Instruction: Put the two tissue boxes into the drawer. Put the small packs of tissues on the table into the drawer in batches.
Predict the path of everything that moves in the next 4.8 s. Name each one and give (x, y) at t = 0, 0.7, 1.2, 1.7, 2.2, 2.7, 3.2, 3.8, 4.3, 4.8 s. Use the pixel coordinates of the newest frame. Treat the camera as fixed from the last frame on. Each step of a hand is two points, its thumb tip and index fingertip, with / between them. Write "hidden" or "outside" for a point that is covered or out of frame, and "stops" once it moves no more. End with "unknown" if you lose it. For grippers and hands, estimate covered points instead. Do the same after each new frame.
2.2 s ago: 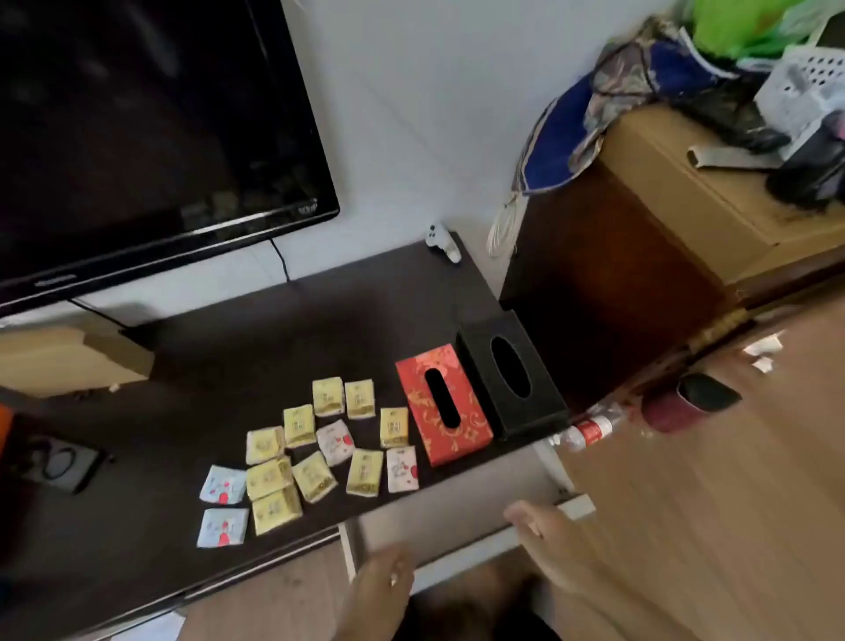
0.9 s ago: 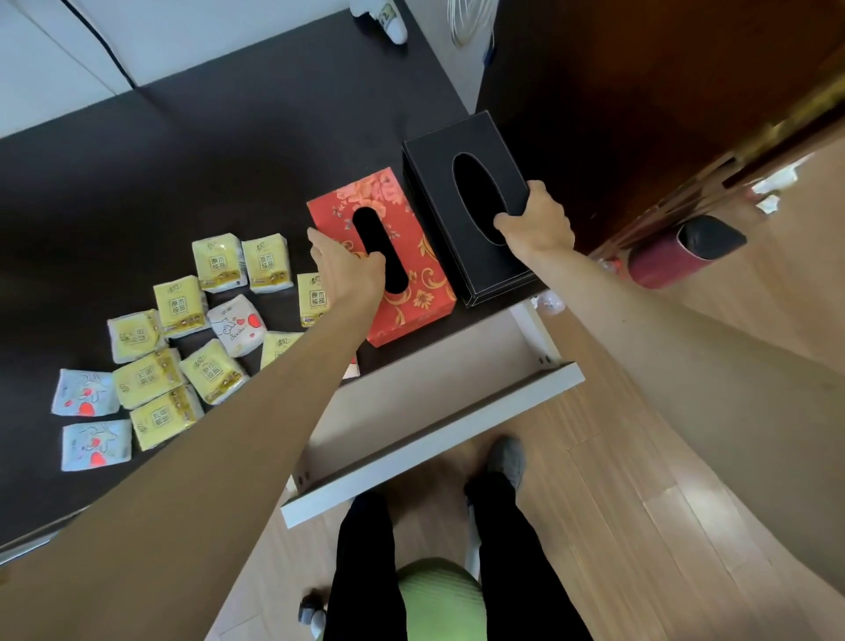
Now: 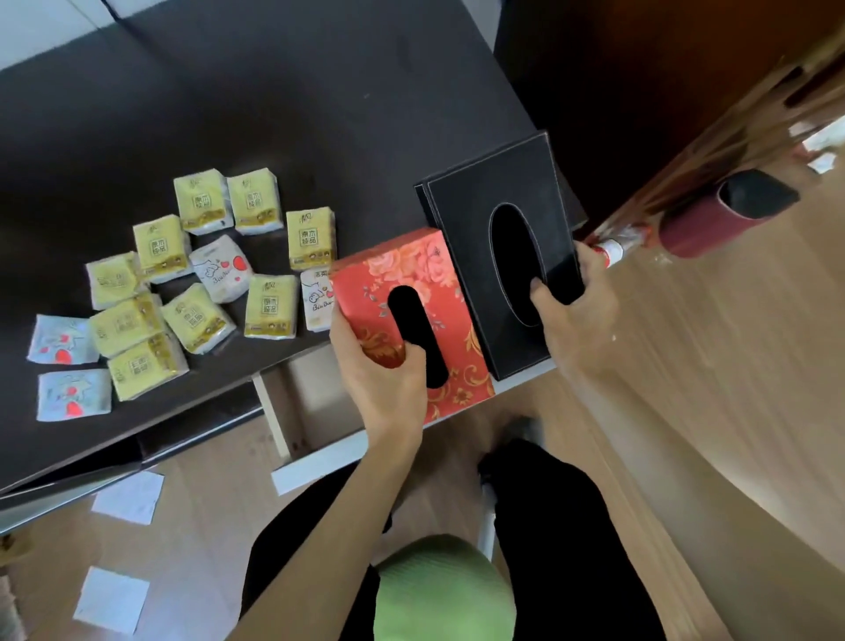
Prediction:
red floral tissue box: (415, 330) (443, 391) (455, 418) (467, 422) (467, 421) (475, 418) stops
black leather tissue box: (508, 258) (538, 335) (552, 373) (539, 377) (539, 367) (546, 368) (500, 359) stops
left hand: (415, 330)/(344, 297) (438, 406)/(399, 358) (449, 430)/(426, 386) (467, 432)/(440, 398) (450, 411)/(426, 375) (456, 402)/(431, 374) (425, 404)/(409, 373) (207, 343)/(214, 331) (207, 322)/(194, 304) (222, 330)/(178, 292)
right hand: (535, 280)/(559, 245) (565, 345)/(584, 304) (572, 383)/(589, 345) (559, 382)/(588, 342) (553, 380)/(581, 322) (558, 385)/(589, 323) (510, 352)/(498, 337) (318, 283)/(302, 282) (261, 333)/(271, 297) (269, 336)/(238, 309)

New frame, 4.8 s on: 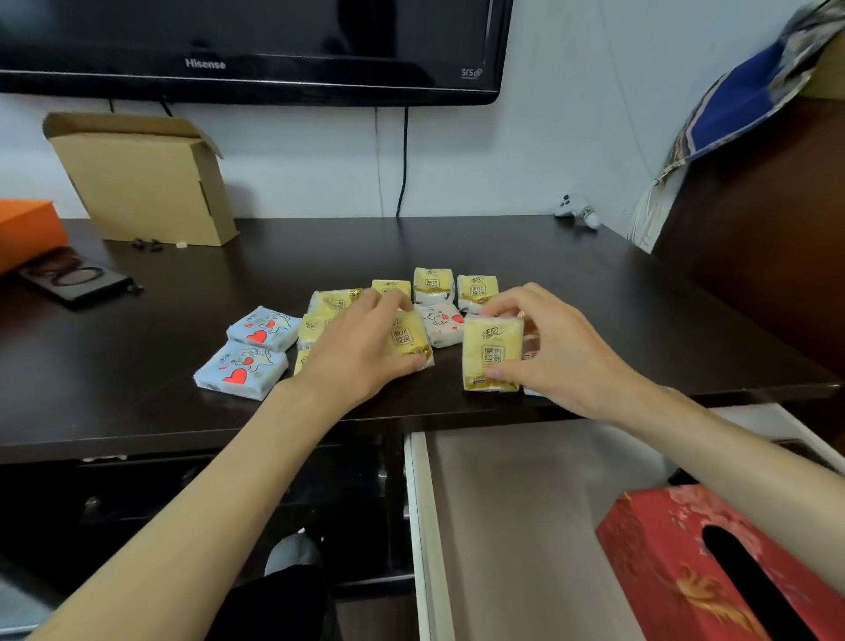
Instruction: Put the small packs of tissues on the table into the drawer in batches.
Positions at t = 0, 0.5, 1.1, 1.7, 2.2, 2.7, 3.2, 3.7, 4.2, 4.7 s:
yellow tissue pack: (491, 353) (568, 480) (583, 556) (579, 553) stops
yellow tissue pack: (408, 338) (479, 392) (523, 557) (542, 559) (541, 560) (529, 555) stops
yellow tissue pack: (526, 319) (526, 319) (526, 319) (526, 319) (526, 319) (526, 319) (524, 300) (470, 370) (489, 383) (634, 589)
yellow tissue pack: (304, 359) (304, 359) (304, 359) (304, 359) (304, 359) (304, 359) (353, 357) (377, 379) (417, 396) (552, 608)
left hand: (426, 359)/(412, 307) (489, 391)/(477, 345) (544, 572)/(517, 515) (553, 604)/(531, 527) (556, 602)/(529, 513) (431, 356)/(436, 353) (376, 361)/(355, 343) (394, 412)/(381, 339) (435, 436)/(431, 377) outside/(582, 572)
right hand: (484, 371)/(484, 317) (562, 498)/(551, 440) (588, 594)/(562, 484) (574, 602)/(587, 538) (574, 602)/(575, 530) (571, 341)/(562, 336) (502, 325)/(533, 281) (446, 408)/(453, 330) (492, 414)/(476, 343) outside/(606, 530)

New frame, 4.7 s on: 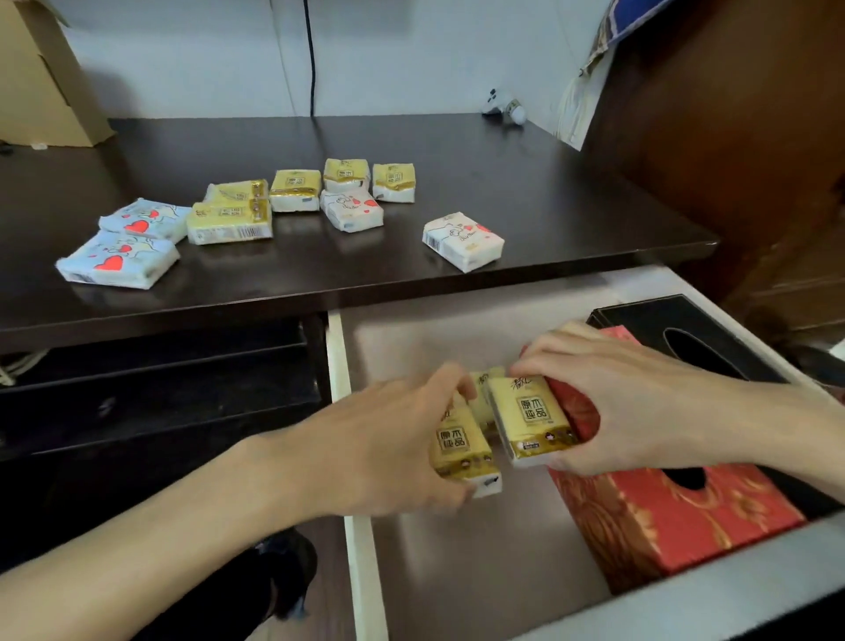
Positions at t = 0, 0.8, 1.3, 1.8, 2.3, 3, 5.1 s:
yellow tissue pack: (531, 418) (525, 474) (523, 468) (519, 458) stops
yellow tissue pack: (462, 447) (473, 486) (475, 485) (467, 469) stops
yellow tissue pack: (230, 221) (230, 221) (230, 221) (230, 221) (239, 223) (251, 226) (516, 551)
left hand: (480, 496)/(479, 401) (493, 531)/(468, 461) (472, 511)/(461, 444) (475, 460)/(472, 405) (312, 198)/(309, 195) (242, 247)/(257, 197) (571, 618)/(526, 526)
right hand: (544, 451)/(508, 374) (533, 510)/(508, 436) (526, 502)/(494, 424) (510, 460)/(494, 416) (426, 185)/(413, 187) (285, 208)/(283, 153) unknown

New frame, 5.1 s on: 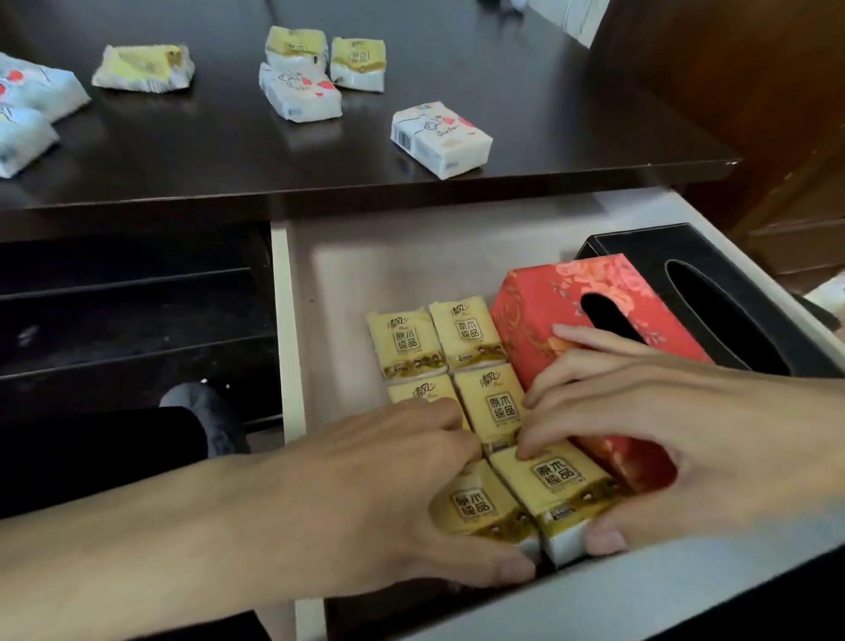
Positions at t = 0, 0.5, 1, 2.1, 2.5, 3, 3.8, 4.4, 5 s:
yellow tissue pack: (482, 509) (462, 521) (460, 519) (459, 495) stops
yellow tissue pack: hidden (541, 496) (531, 492) (531, 471) stops
yellow tissue pack: (296, 49) (296, 49) (296, 49) (296, 49) (296, 49) (296, 49) (301, 30) (410, 157) (417, 326)
yellow tissue pack: (358, 63) (358, 63) (358, 63) (358, 63) (358, 63) (358, 63) (363, 48) (502, 146) (480, 263)
left hand: (542, 591)/(495, 475) (478, 532)/(472, 439) (434, 526)/(443, 415) (421, 381)/(395, 336) (421, 297)/(401, 258) (277, 7)/outside (308, 54)/(296, 20) (452, 205)/(424, 147) (429, 365)/(413, 294)

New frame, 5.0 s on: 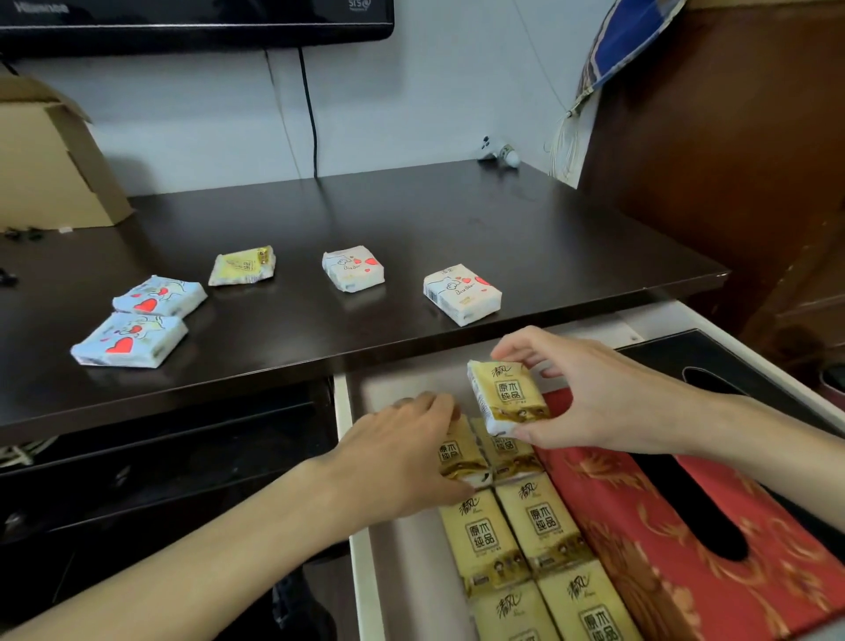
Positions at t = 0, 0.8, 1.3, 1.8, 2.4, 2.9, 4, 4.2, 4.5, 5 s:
yellow tissue pack: (508, 395) (506, 435) stops
blue cartoon tissue pack: (129, 340) (129, 340) (129, 340) (127, 337) (104, 349) (341, 400) (498, 540) (495, 542) (494, 542) (481, 526)
blue cartoon tissue pack: (160, 297) (160, 297) (160, 297) (160, 297) (179, 317) (434, 377) (537, 499) (554, 519) (552, 519) (544, 511)
left hand: (475, 491)/(454, 423) (467, 494)/(451, 427) (332, 331)/(333, 333) (163, 341)/(105, 328) (120, 376)/(96, 322) (366, 447)/(359, 366) (521, 581)/(501, 478) (520, 585)/(496, 477) (520, 587)/(495, 477) (513, 501)/(483, 433)
right hand: (508, 436)/(488, 359) (511, 477)/(481, 397) (418, 310)/(414, 322) (205, 282)/(166, 271) (189, 340)/(176, 303) (439, 427)/(404, 333) unknown

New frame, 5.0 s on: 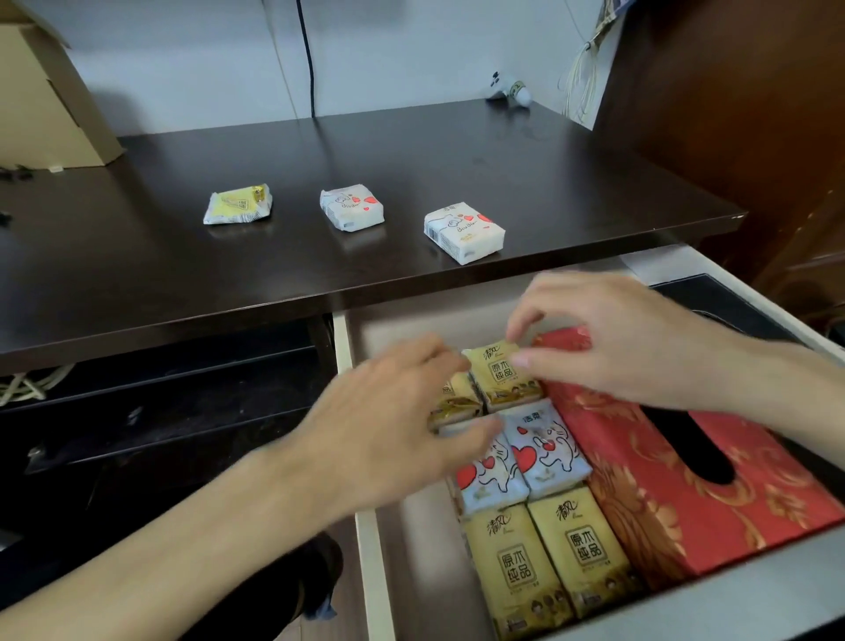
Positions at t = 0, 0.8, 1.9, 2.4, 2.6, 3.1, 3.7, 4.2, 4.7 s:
crumpled yellow tissue pack: (238, 204) (238, 204) (238, 204) (238, 204) (238, 204) (238, 204) (241, 204) (288, 217) (375, 248)
white tissue pack with hearts: (351, 207) (375, 227) hidden (530, 561) (532, 568) (515, 540) stops
white tissue pack with hearts: (463, 231) (456, 227) hidden hidden hidden (586, 518) stops
left hand: (507, 425)/(480, 366) (382, 243)/(372, 214) unknown
right hand: (507, 358)/(507, 343) (429, 257)/(448, 213) unknown

